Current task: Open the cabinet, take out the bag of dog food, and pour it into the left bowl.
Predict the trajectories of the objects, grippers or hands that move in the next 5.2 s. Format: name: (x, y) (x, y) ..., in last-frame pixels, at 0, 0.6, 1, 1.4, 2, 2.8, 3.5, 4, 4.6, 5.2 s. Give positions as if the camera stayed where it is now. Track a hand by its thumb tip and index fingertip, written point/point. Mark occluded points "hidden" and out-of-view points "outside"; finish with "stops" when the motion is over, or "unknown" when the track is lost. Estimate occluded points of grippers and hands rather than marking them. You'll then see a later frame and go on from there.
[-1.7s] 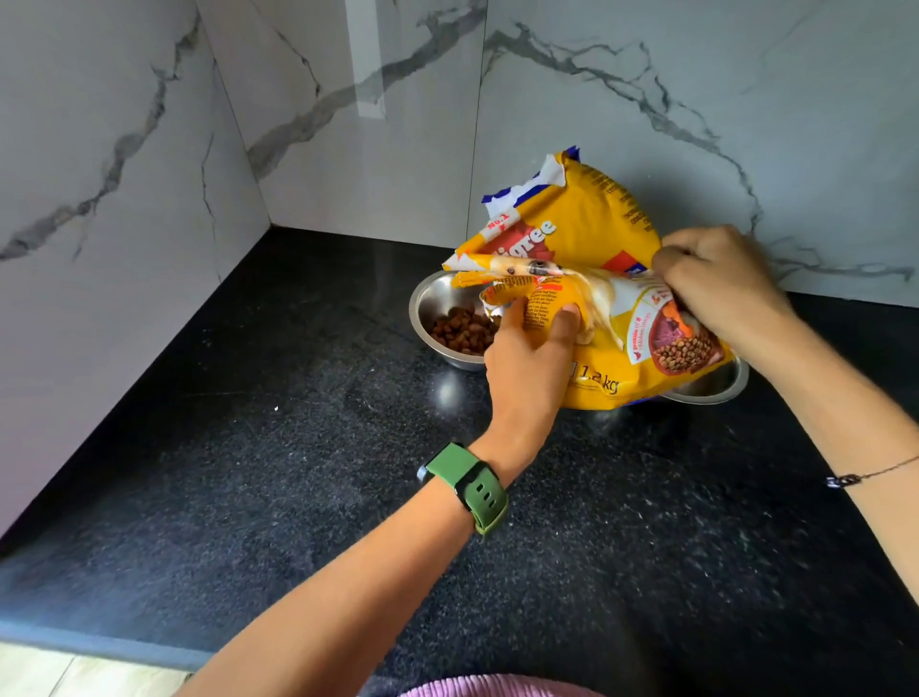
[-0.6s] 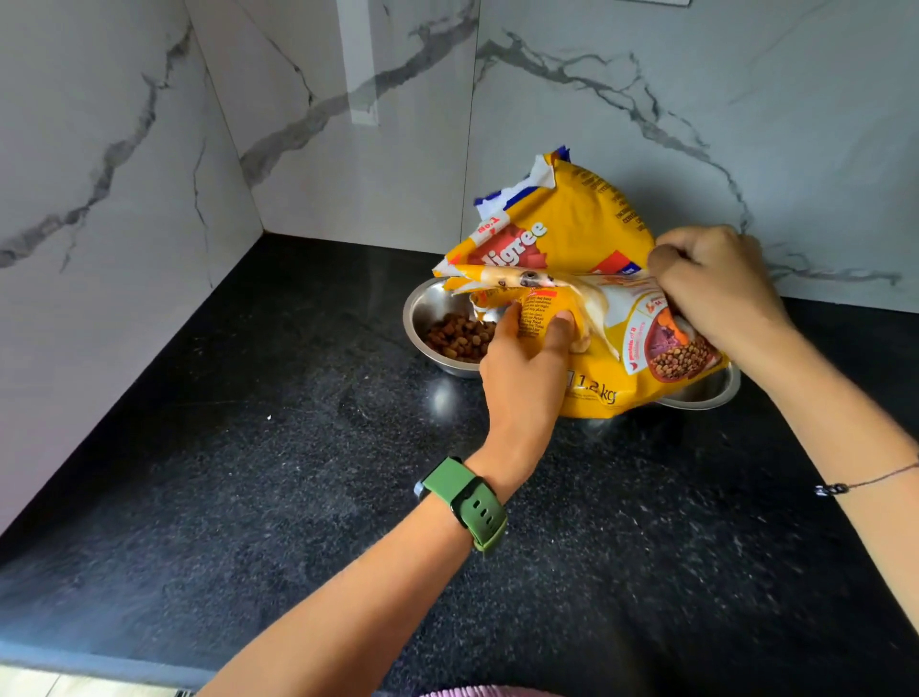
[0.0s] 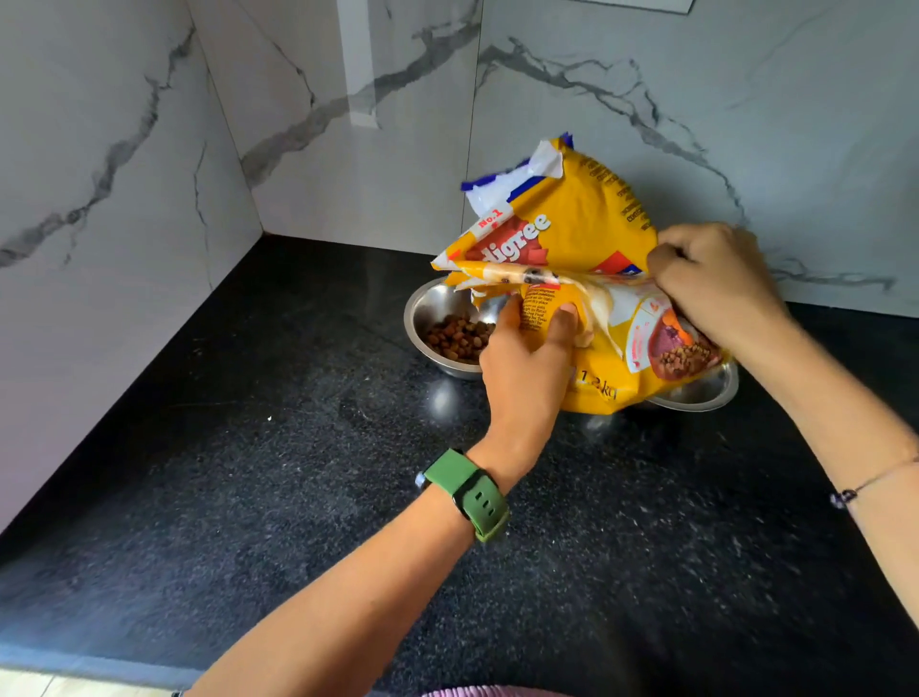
yellow Pedigree dog food bag: (586, 280) (577, 289) (577, 278) (578, 269) (575, 267) (573, 278) (565, 257) (573, 261) (573, 262) (581, 255)
left hand: (569, 305)/(535, 288) (567, 306)/(539, 297) (563, 302)/(527, 286) (559, 300)/(528, 280) (567, 293)/(536, 276) (564, 300)/(549, 283) (562, 305)/(548, 277) (570, 307)/(556, 280) (571, 304)/(556, 280) (582, 302)/(564, 281)
right hand: (656, 240)/(654, 260) (646, 245)/(652, 268) (652, 239)/(650, 262) (667, 228)/(658, 250) (651, 223)/(646, 245) (639, 227)/(640, 243) (646, 202)/(641, 225) (656, 206)/(651, 232) (652, 215)/(647, 234) (662, 220)/(656, 232)

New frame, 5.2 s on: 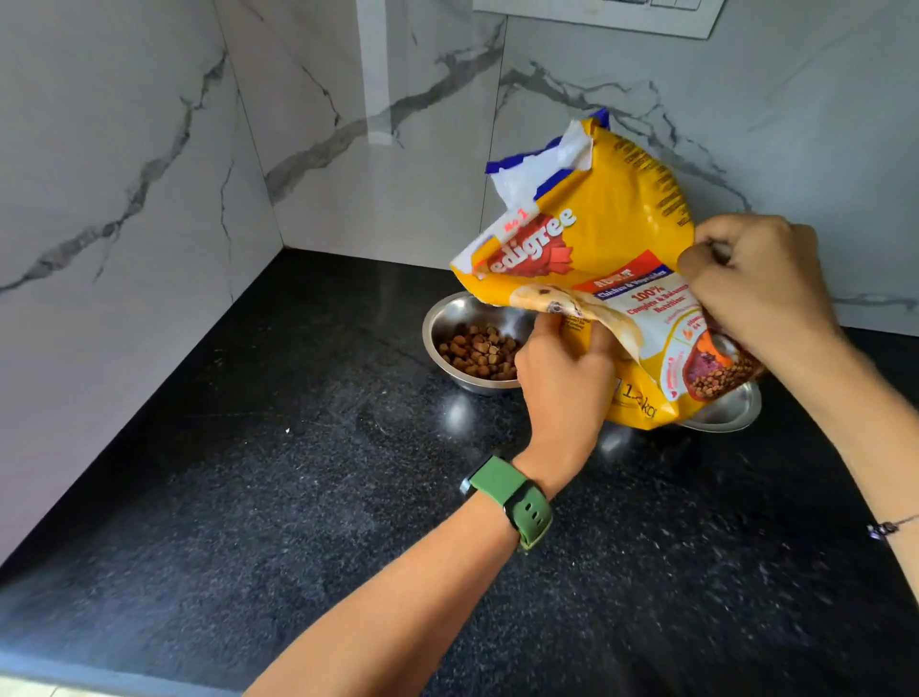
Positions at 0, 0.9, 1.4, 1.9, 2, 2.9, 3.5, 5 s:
yellow Pedigree dog food bag: (606, 273) (597, 272) (593, 287) (587, 295) (594, 296) (594, 321) (621, 312) (602, 397)
left hand: (608, 320)/(588, 298) (589, 301)/(569, 289) (586, 313)/(570, 298) (580, 319)/(566, 303) (581, 320)/(571, 310) (540, 356)/(543, 318) (551, 322)/(567, 304) (540, 446)/(514, 389)
right hand: (689, 240)/(681, 251) (662, 233)/(660, 232) (657, 242)/(655, 251) (654, 260)/(651, 267) (665, 271)/(660, 276) (641, 346)/(649, 344) (649, 338)/(636, 324) (721, 371)/(706, 357)

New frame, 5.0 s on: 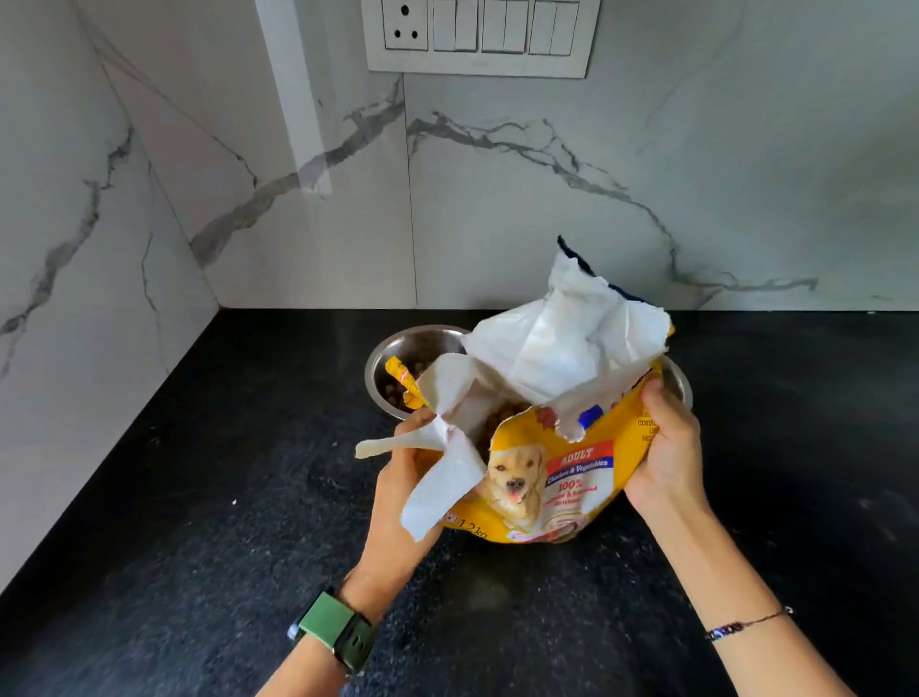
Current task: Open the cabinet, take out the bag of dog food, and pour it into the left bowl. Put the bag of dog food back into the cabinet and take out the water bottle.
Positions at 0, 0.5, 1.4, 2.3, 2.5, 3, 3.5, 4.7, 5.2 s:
yellow Pedigree dog food bag: (534, 420) (517, 469) (504, 511) hidden hidden hidden hidden hidden hidden
left hand: (479, 479)/(449, 425) (542, 486)/(473, 411) (463, 453)/(472, 472) outside unknown
right hand: (640, 376)/(625, 365) (559, 443)/(560, 454) (563, 511)/(541, 443) unknown

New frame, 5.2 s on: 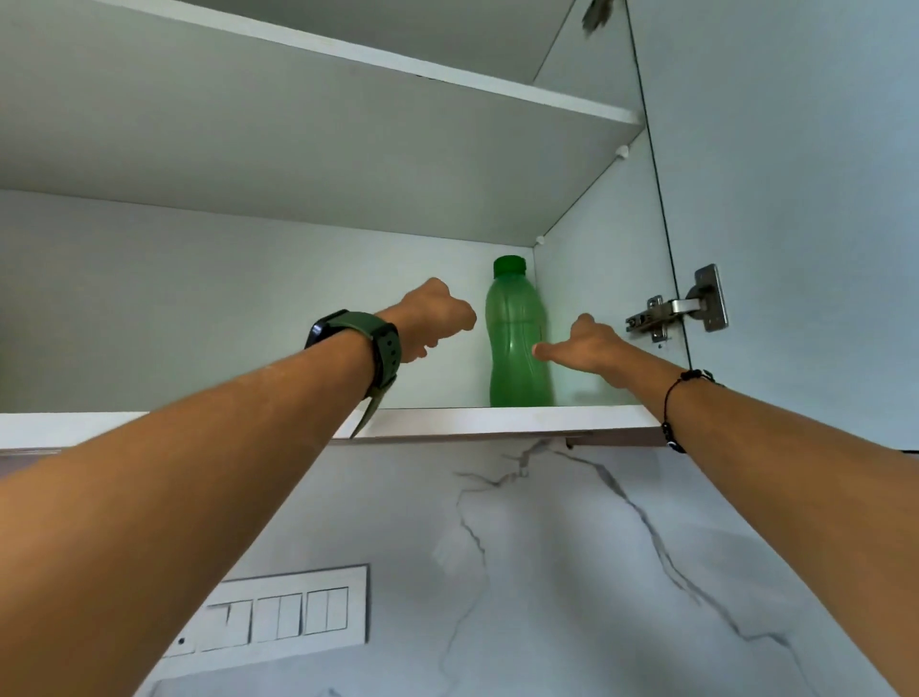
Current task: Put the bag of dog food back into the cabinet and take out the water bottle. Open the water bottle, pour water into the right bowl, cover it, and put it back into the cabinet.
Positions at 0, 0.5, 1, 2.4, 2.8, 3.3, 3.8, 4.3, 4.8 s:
green plastic water bottle: (517, 342) (518, 346) (518, 343) outside outside hidden hidden outside outside
green bottle cap: (510, 266) (512, 267) (510, 260) (522, 619) outside outside outside outside outside
left hand: (468, 320)/(452, 311) (509, 325)/(493, 324) (479, 337)/(473, 338) (459, 693)/outside outside outside outside outside outside
right hand: (532, 347)/(575, 327) (499, 337)/(532, 335) (491, 346)/(518, 344) outside unknown

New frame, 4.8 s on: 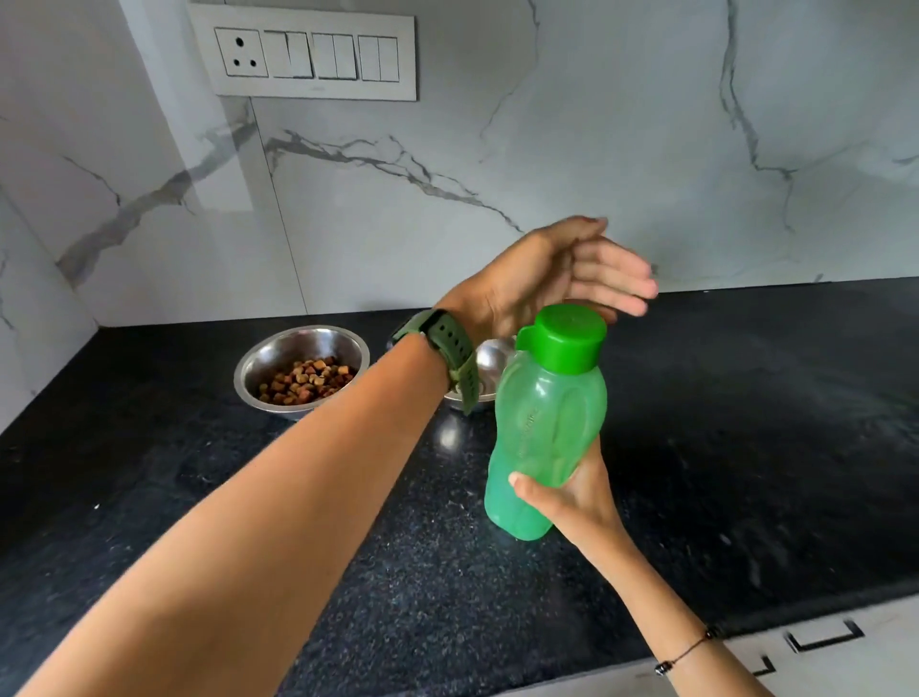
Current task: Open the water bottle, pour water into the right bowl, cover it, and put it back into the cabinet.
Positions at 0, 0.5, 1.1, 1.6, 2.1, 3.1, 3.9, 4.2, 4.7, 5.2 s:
green plastic water bottle: (541, 438) (576, 439) (544, 437) (543, 439) (542, 434) (552, 413) (583, 417) (591, 416) (605, 408) (610, 400)
green bottle cap: (567, 335) (578, 331) (573, 337) (568, 331) (578, 287) (439, 457) stops
left hand: (602, 232)/(645, 284) (587, 337)/(582, 298) (589, 244)/(606, 314) (540, 363)/(568, 274) (608, 319)/(594, 243) (447, 458)/(437, 447) (448, 388)/(442, 388) (447, 401)/(439, 393) (436, 414)/(431, 407) (436, 413)/(430, 407)
right hand: (512, 478)/(547, 417) (512, 479)/(535, 421) (509, 479)/(545, 415) (509, 476)/(548, 415) (509, 478)/(545, 416) (523, 455)/(561, 364) (554, 447)/(578, 363) (567, 443)/(584, 361) (588, 438)/(592, 351) (595, 431)/(592, 340)

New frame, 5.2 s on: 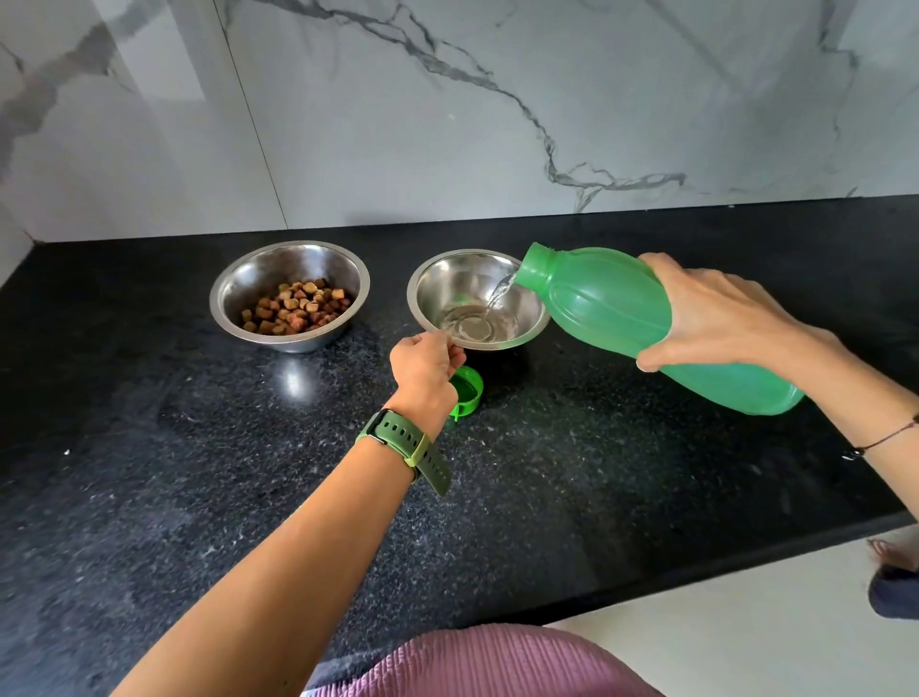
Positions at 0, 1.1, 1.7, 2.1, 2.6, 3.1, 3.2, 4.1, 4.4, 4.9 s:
green plastic water bottle: (658, 329) (666, 323) (669, 318) (666, 315) (667, 311) (670, 305) (672, 304) (673, 295) stops
right hand: (639, 364)/(639, 259) (645, 358)/(646, 248) (647, 354)/(643, 245) (647, 353)/(643, 242) (646, 348)/(640, 238) (648, 345)/(644, 234) (648, 344)/(644, 233) (651, 335)/(646, 219) stops

